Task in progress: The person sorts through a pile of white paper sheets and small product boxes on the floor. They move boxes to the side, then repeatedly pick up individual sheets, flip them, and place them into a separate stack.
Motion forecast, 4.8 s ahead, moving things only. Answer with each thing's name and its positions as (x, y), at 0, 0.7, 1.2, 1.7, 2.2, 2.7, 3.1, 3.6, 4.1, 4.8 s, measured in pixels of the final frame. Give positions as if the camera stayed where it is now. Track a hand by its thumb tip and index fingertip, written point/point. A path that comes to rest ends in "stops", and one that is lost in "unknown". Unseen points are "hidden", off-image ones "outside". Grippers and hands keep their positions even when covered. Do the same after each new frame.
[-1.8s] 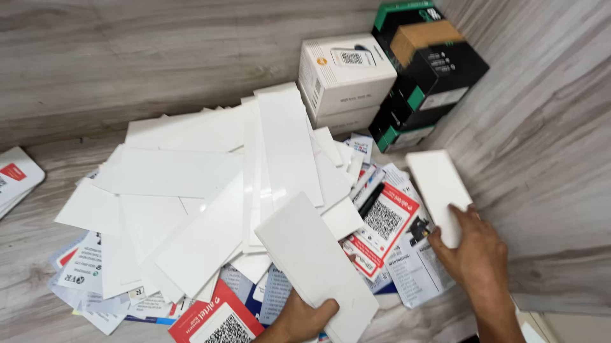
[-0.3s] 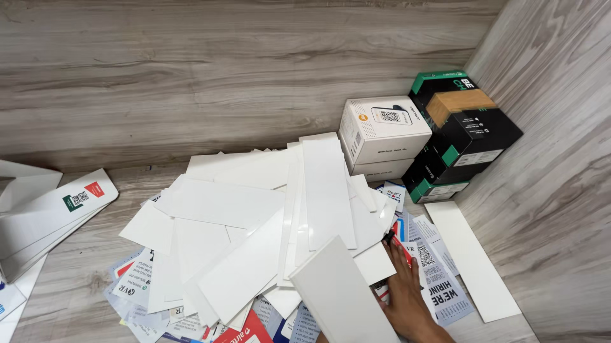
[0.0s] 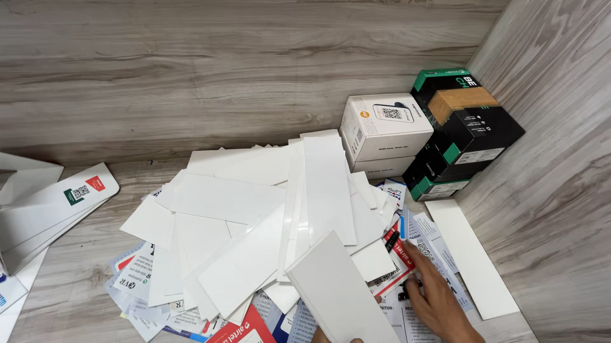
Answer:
narrow white sheet strips: (471, 257) (471, 257) (471, 257) (471, 257) (468, 254) (489, 268) stops
stack of white sheets: (342, 297) (337, 299) (339, 299) (342, 305) (337, 303) (336, 299) (335, 297) (323, 288) (319, 285) (319, 282)
black marker pen: (391, 242) (390, 273) (388, 271) (391, 272) (391, 272) (391, 272) (391, 272) (391, 272) hidden hidden
We're Hiring flyer: (449, 281) (426, 279) (433, 278) (435, 285) (436, 291) (434, 294) (435, 304) (437, 307) (434, 322) (438, 312)
left hand: (362, 331)/(365, 297) (364, 330)/(367, 292) (364, 330)/(367, 290) (363, 337)/(370, 300) (356, 342)/(369, 304) (357, 338)/(367, 298) (356, 335)/(366, 291) (344, 333)/(348, 270) (343, 327)/(355, 272) (343, 328)/(354, 270)
right hand: (406, 279)/(405, 243) (399, 276)/(416, 242) (390, 282)/(409, 244) (428, 272)/(436, 246) (449, 266)/(458, 240) (425, 287)/(433, 262) (414, 268)/(424, 256) (392, 249)/(416, 221) (392, 255)/(415, 227) (429, 275)/(448, 255)

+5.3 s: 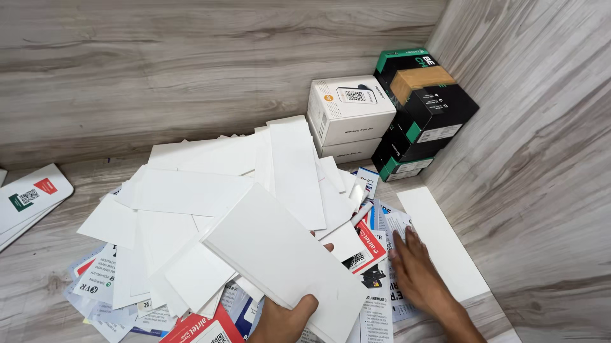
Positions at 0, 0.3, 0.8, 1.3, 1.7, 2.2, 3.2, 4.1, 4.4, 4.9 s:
stack of white sheets: (284, 264) (286, 264) (287, 265) (288, 263) (287, 263) (288, 263) (287, 263) (320, 255) (310, 258) (311, 270)
long white sheet strip: hidden hidden hidden hidden hidden hidden hidden hidden (322, 236) (340, 233)
left hand: (311, 301)/(308, 243) (311, 302)/(310, 243) (311, 301)/(322, 247) (312, 301)/(326, 250) (312, 300)/(311, 242) (312, 302)/(310, 236) (311, 299)/(312, 241) (338, 274)/(335, 259) (338, 282)/(332, 259) (331, 292)/(325, 259)
right hand: (394, 256)/(399, 232) (416, 246)/(415, 219) (406, 231)/(414, 215) (403, 231)/(414, 214) (417, 221)/(408, 212) (416, 219)/(416, 218) (380, 249)/(393, 221) (389, 254)/(399, 219) (338, 296)/(335, 249) (362, 285)/(363, 243)

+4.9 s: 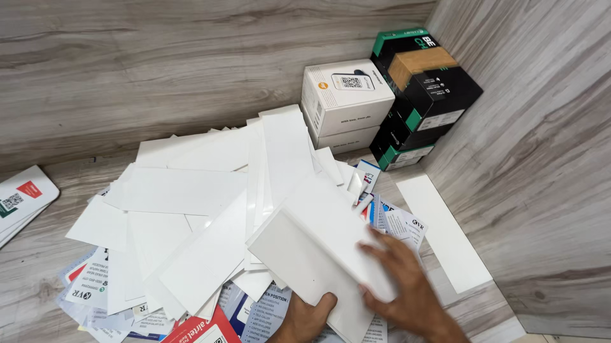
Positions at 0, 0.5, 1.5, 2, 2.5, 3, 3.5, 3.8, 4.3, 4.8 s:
stack of white sheets: (310, 272) (315, 277) (316, 270) (313, 264) (318, 270) (314, 274) (372, 293) (369, 291) (440, 225) (431, 209)
long white sheet strip: (339, 238) (441, 231) (435, 228) (435, 228) (435, 228) (435, 228) (435, 228) (435, 228) hidden hidden
left hand: (331, 293)/(325, 259) (331, 302)/(338, 260) (335, 287)/(331, 256) (330, 297)/(324, 270) (329, 294)/(327, 274) (336, 297)/(325, 263) (381, 339)/(359, 252) (364, 331)/(337, 254) (332, 323)/(324, 289) (329, 317)/(325, 290)
right hand: (363, 288)/(363, 245) (434, 259)/(440, 237) (382, 273)/(379, 238) (337, 310)/(337, 254) (339, 326)/(343, 255) (336, 329)/(334, 268) (350, 327)/(366, 265) (350, 330)/(378, 265) (422, 247)/(437, 225) (418, 225)/(428, 208)

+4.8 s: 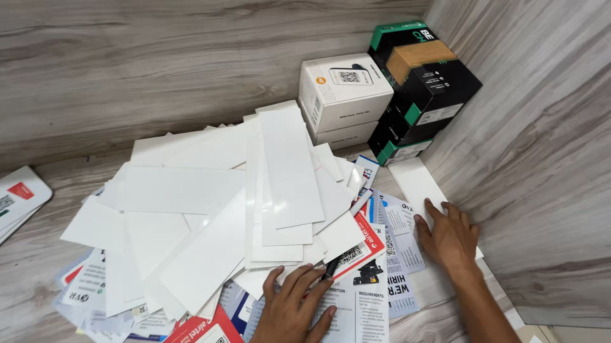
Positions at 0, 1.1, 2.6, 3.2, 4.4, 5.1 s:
stack of white sheets: (430, 202) (441, 219) (441, 219) (441, 219) hidden hidden
bunch of long white sheets: (290, 168) (268, 209) (338, 277) (347, 288) (343, 280) (333, 278)
narrow white sheet strips: hidden hidden hidden (378, 255) (447, 227) (448, 237)
left hand: (331, 311)/(325, 284) (267, 209)/(239, 207) (361, 295)/(358, 261) (369, 290)/(372, 270) (363, 283)/(361, 269) (353, 276)/(356, 260)
right hand: (417, 218)/(427, 201) (287, 225)/(296, 192) (353, 342)/(364, 281) (376, 316)/(394, 249) (449, 265)/(454, 241) (481, 297)/(462, 261)

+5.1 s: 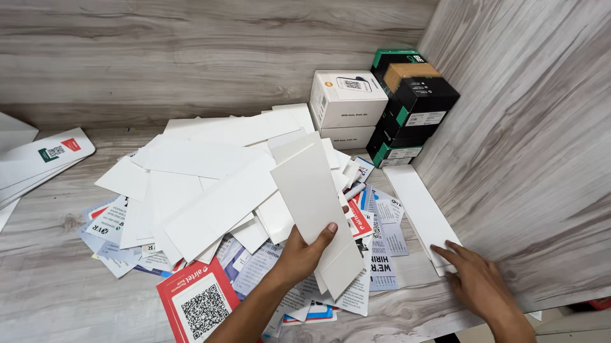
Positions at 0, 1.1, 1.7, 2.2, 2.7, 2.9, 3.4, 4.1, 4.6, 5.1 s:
bunch of long white sheets: (316, 214) (333, 223) (414, 199) (421, 208) (419, 202) (441, 238) stops
white card with pink writing and QR code: (284, 145) (284, 145) (284, 145) (284, 145) (284, 145) (284, 145) (308, 163) (415, 202) (414, 198) (415, 191)
long glossy white sheet: (222, 207) (222, 207) (222, 207) (222, 207) (222, 207) (222, 207) (222, 207) (222, 207) (222, 207) (250, 182)
left hand: (334, 224)/(339, 219) (358, 268)/(352, 228) (360, 277)/(359, 240) (346, 260)/(349, 239) (257, 231)/(220, 180) (252, 220)/(224, 184) (252, 218)/(226, 186) (253, 218)/(227, 187) (254, 223)/(223, 186) (247, 235)/(234, 161)
right hand: (450, 277)/(435, 244) (341, 285)/(351, 222) (405, 250)/(427, 220) (416, 238)/(428, 225) (397, 216)/(409, 196) (355, 204)/(364, 185) (328, 189)/(349, 175) (428, 238)/(423, 211) (411, 230)/(413, 207) (411, 226)/(414, 204)

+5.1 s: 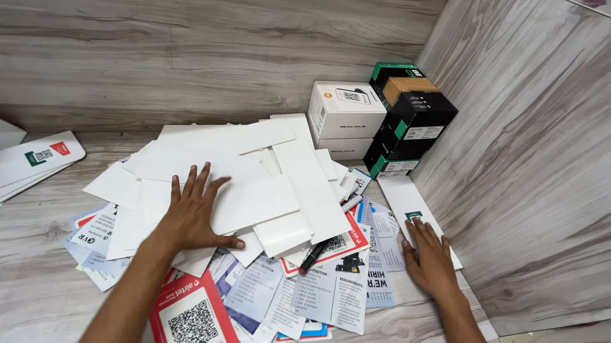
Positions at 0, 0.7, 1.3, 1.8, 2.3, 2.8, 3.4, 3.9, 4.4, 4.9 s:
white card with pink writing and QR code: (411, 212) (417, 201) (417, 201) (417, 201) (417, 201) (417, 201) (417, 201) (417, 201) hidden hidden
long glossy white sheet: (243, 205) (241, 183) (241, 166) (309, 159) (296, 216) (291, 204) (330, 221) (337, 201) (327, 198) (320, 202)
bunch of white sheet strips: (196, 165) (218, 154) (231, 153) (249, 176) (261, 232) (299, 204) (354, 233) (435, 193) (419, 224) (409, 220)
left hand: (239, 253)/(228, 176) (241, 226)/(208, 174) (234, 218)/(214, 170) (300, 226)/(237, 167) (287, 252)/(266, 205) (320, 241)/(315, 224) (342, 264)/(347, 251) (361, 219)/(359, 206) (350, 214)/(343, 195) (339, 218)/(327, 192)
right hand: (406, 244)/(409, 222) (327, 224)/(322, 199) (277, 231)/(285, 199) (285, 259)/(285, 206) (284, 287)/(272, 231) (301, 283)/(312, 219) (340, 288)/(354, 227) (414, 244)/(446, 211) (415, 256)/(431, 240) (407, 253)/(414, 235)

